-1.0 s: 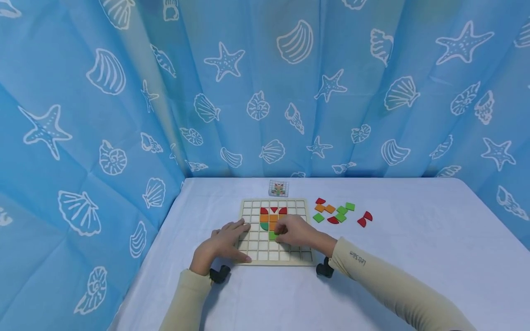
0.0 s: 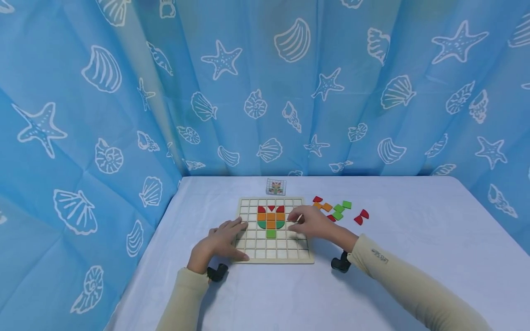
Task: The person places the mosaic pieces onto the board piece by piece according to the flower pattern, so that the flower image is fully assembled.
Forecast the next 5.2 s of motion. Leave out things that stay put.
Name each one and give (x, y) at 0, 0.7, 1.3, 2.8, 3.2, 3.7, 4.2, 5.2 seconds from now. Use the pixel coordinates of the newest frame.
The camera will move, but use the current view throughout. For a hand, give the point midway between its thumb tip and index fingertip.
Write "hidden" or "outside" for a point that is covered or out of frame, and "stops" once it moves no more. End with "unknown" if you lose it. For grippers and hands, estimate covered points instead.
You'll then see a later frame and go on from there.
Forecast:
red quarter-circle tile: (364, 214) (364, 214) (364, 214) (347, 197) (325, 197) (297, 208) (273, 219) (259, 234)
right hand: (291, 223) (324, 211) (360, 206) (344, 198) (323, 198) (297, 207) (276, 217) (263, 229)

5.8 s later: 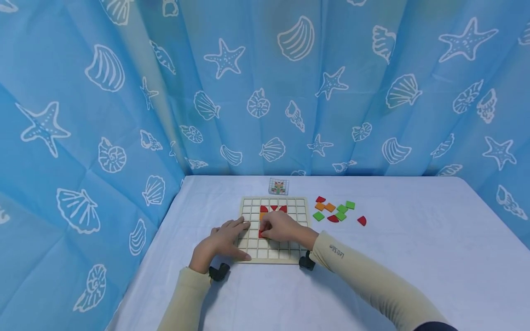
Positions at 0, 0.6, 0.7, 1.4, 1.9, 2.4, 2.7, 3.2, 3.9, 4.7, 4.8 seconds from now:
light green square tile: (319, 216) (319, 216) (319, 216) (319, 216) (319, 216) (317, 215) (319, 215) (321, 213) (308, 211) (272, 220) (265, 223)
right hand: (265, 231) (274, 224) (280, 221) (308, 209) (317, 211) (317, 214) (317, 214) (318, 212) (306, 210) (275, 217) (270, 218)

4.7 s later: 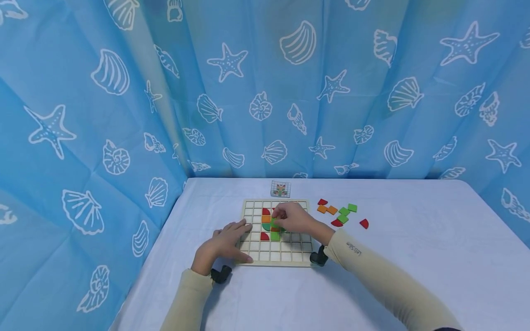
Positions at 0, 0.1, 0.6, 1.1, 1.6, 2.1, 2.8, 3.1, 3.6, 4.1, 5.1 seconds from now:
light green square tile: (274, 222) (267, 225) (256, 232) stops
right hand: (276, 219) (272, 220) (260, 227) (259, 230) (260, 233) (260, 231) (283, 221) (287, 221) (306, 209) (329, 206) (362, 221)

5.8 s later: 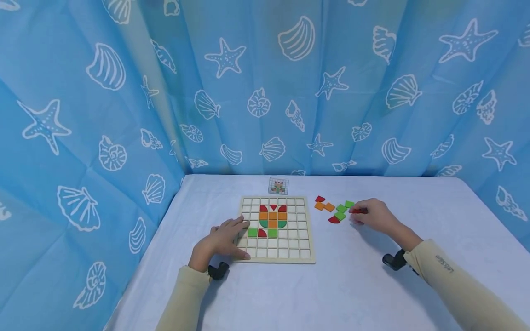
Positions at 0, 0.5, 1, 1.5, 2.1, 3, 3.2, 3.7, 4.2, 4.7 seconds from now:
red quarter-circle tile: (355, 211) (331, 210) (312, 214) (303, 220) (298, 224) (290, 232) (285, 232) stops
right hand: (350, 213) (327, 210) (311, 213) (303, 216) (298, 218) (289, 224) (285, 224) (283, 228) stops

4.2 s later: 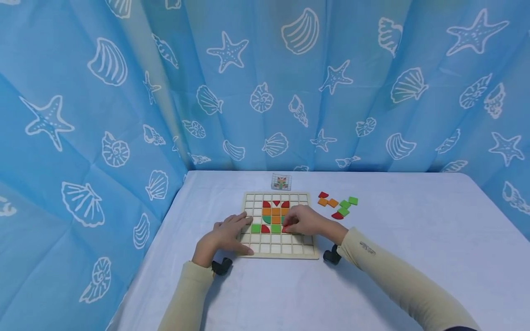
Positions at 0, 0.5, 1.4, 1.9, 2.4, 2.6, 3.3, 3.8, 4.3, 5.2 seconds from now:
light green square tile: (353, 200) (353, 200) (353, 200) (353, 200) (353, 200) (353, 200) (353, 200) (360, 196) (342, 192) (301, 217)
right hand: (286, 226) (288, 226) (288, 227) (301, 212) (326, 201) (336, 196) (353, 198) (358, 194) (341, 191) (303, 213)

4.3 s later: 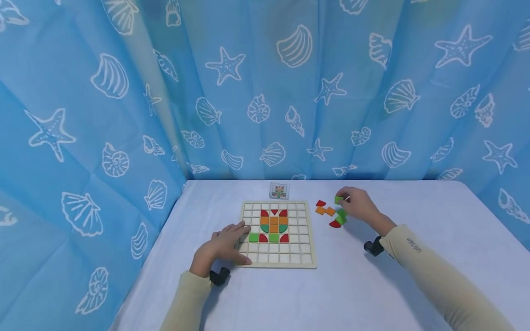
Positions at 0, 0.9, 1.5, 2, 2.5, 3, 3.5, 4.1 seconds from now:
light green square tile: (339, 200) (298, 224) (293, 237) stops
right hand: (338, 199) (300, 221) (296, 235) (297, 235) (302, 229) (325, 210) (342, 207) (341, 210)

